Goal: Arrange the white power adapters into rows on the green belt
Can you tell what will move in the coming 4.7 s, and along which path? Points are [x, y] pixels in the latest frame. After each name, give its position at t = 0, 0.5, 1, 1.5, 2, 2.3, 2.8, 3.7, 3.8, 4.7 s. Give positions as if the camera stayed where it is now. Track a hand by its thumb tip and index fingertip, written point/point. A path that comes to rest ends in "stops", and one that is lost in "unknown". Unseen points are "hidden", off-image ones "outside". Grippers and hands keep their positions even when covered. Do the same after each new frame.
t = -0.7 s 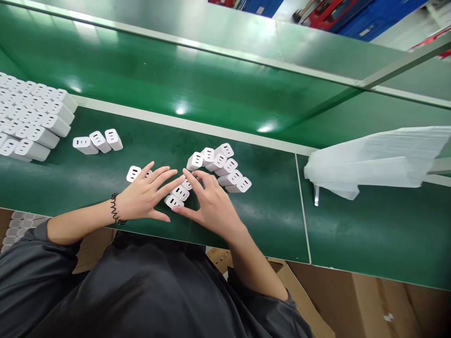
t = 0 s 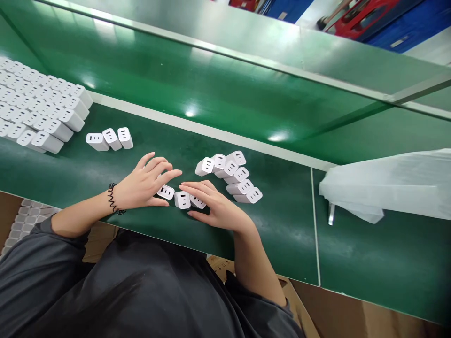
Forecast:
white power adapter: hidden hidden [143, 176] [148, 181] stops
white power adapter: hidden hidden [154, 179] [158, 182] [158, 185] stops
white power adapter: [183, 200] [183, 198] [181, 185] [182, 187] stops
white power adapter: [198, 201] [197, 202] [190, 193] [193, 190] [194, 193] stops
left hand: [168, 201]/[180, 173] [167, 197]/[183, 181] [149, 188]/[164, 162] [160, 191]/[170, 175] [162, 202]/[174, 177] [163, 199]/[174, 176] [158, 203]/[177, 169] [148, 190]/[165, 171] [149, 190]/[165, 172] [151, 189]/[164, 176]
right hand: [190, 210]/[178, 187] [181, 208]/[177, 187] [185, 201]/[182, 175] [187, 196]/[182, 180] [181, 198]/[181, 180] [182, 198]/[181, 180] [182, 199]/[183, 179] [184, 198]/[182, 179] stops

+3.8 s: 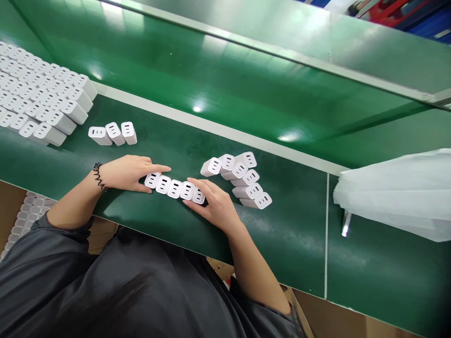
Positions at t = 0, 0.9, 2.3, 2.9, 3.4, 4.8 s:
white power adapter: [151, 179] [152, 181] [154, 180] [159, 181] [162, 185] [162, 188]
white power adapter: [163, 184] [164, 185] [183, 185] [183, 185] [172, 189] [173, 190]
white power adapter: [175, 189] [176, 188] [196, 190] [195, 191] [184, 193] [186, 192]
white power adapter: [187, 191] [188, 189] [206, 197] [206, 197] [196, 199] [198, 198]
white power adapter: [199, 195] [199, 196] [216, 165] stops
left hand: [150, 188]/[168, 170] [153, 187]/[168, 174] [164, 192]/[181, 162] [168, 194]/[179, 172] [174, 201]/[176, 181] [177, 203]/[175, 183]
right hand: [186, 198]/[186, 179] [188, 197]/[187, 177] [197, 180]/[206, 161] [196, 205]/[197, 182] [186, 202]/[186, 185] [184, 206]/[188, 180]

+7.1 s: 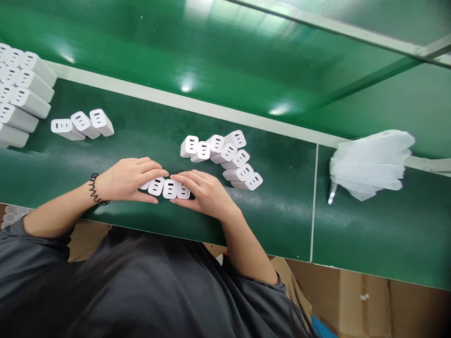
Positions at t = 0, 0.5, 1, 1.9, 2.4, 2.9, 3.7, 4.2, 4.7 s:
white power adapter: [144, 185] hidden hidden [88, 163] [104, 178] [124, 195] stops
white power adapter: [156, 186] hidden hidden [99, 163] [118, 180] [139, 200] stops
white power adapter: [170, 189] [167, 186] [141, 159] hidden hidden [147, 185] stops
white power adapter: [183, 191] [180, 187] [152, 161] [111, 163] [140, 185] [163, 194] stops
white power adapter: [85, 125] [85, 125] [85, 125] [84, 129] [126, 152] [151, 166] stops
white power adapter: [101, 122] [101, 122] [101, 122] [99, 129] [129, 153] [163, 179] stops
left hand: [161, 200]/[165, 176] [169, 200]/[171, 175] [143, 173]/[143, 150] [93, 160]/[83, 128] [123, 179]/[125, 154] [119, 158]/[138, 135] [142, 156]/[153, 154] [146, 158]/[154, 156] [146, 158]/[153, 158]
right hand: [171, 199]/[171, 179] [166, 192]/[172, 176] [140, 170]/[140, 147] [87, 150]/[86, 129] [131, 173]/[123, 155] [166, 185]/[158, 163] [176, 177]/[165, 166] [179, 177]/[170, 169] [177, 178]/[168, 169]

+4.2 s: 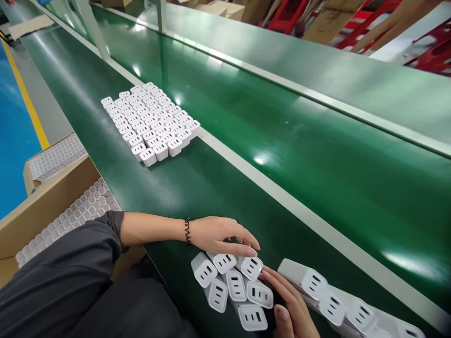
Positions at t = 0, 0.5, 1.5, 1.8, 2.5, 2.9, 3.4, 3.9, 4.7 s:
white power adapter: [252, 316] [252, 316] [252, 316] [252, 316] [252, 316] [252, 316] [253, 313] [281, 298] [281, 284]
white power adapter: [223, 261] [223, 261] [223, 261] [223, 261] [223, 261] [223, 261] [224, 260] [223, 246] [238, 246]
white power adapter: [259, 294] [259, 294] [259, 294] [263, 294] [272, 287] [280, 282] [281, 286] [281, 286] [278, 280]
left hand: [255, 257]/[257, 253] [255, 257]/[254, 255] [257, 242]/[254, 240] [256, 254]/[258, 246] [257, 261]/[260, 252] [254, 263]/[254, 259] [251, 270]/[259, 258] [231, 269]/[230, 241] [241, 271]/[263, 245]
right hand: [276, 303]/[260, 274] [273, 302]/[259, 274] [276, 307]/[268, 279] [270, 311]/[270, 285] [290, 314]/[281, 284] [272, 303]/[275, 274] [272, 325]/[276, 298] [290, 322]/[288, 301] [278, 306]/[291, 280]

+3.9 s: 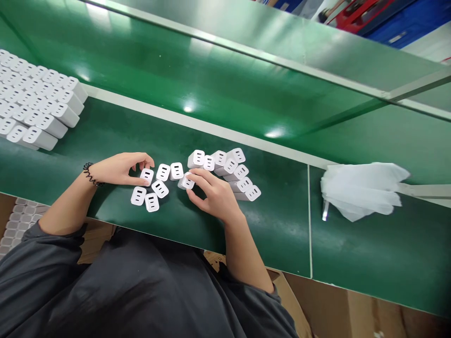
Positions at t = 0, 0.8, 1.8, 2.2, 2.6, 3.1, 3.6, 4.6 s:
white power adapter: [187, 180] [184, 173] [175, 170] [174, 170] [171, 166] [151, 130] [114, 134] [114, 164]
white power adapter: [147, 176] [150, 167] hidden hidden hidden [137, 161] [121, 178] [123, 186]
white power adapter: [163, 173] [162, 171] [157, 165] [152, 161] [147, 157] [141, 152] [119, 165] [120, 179]
white power adapter: [176, 171] [174, 169] [166, 169] [165, 170] [162, 166] [145, 143] [115, 150] [114, 175]
left hand: [150, 183]/[150, 169] [154, 179]/[162, 156] [173, 170]/[174, 159] [174, 177]/[177, 161] [171, 178]/[177, 159] [145, 130]/[147, 124] [95, 128]/[127, 138] [117, 183]/[112, 151]
right hand: [191, 187]/[186, 177] [185, 185]/[182, 165] [177, 182]/[181, 155] [180, 182]/[187, 151] [179, 184]/[182, 152] [190, 181]/[179, 164] [126, 176]/[114, 143] [118, 180]/[106, 157]

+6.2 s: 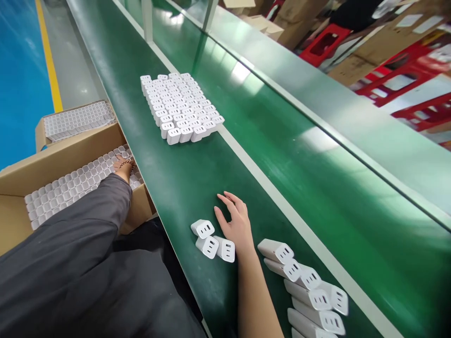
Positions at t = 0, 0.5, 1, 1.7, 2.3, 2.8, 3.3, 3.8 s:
white power adapter: [203, 228] [203, 228] [203, 228] [203, 232] [203, 235] [209, 233] [209, 232] [132, 177]
white power adapter: [208, 246] [208, 246] [208, 246] [211, 239] [214, 225] [218, 223] [215, 221] [126, 172]
white power adapter: [225, 250] [225, 250] [227, 248] [225, 249] [227, 213] [227, 215] [223, 213] [119, 167]
right hand: [217, 207]/[216, 194] [230, 207]/[223, 196] [225, 263]/[221, 232] [216, 258]/[236, 228] [240, 266]/[262, 248] [222, 233]/[224, 220] [250, 233]/[245, 218] [226, 230]/[226, 219]

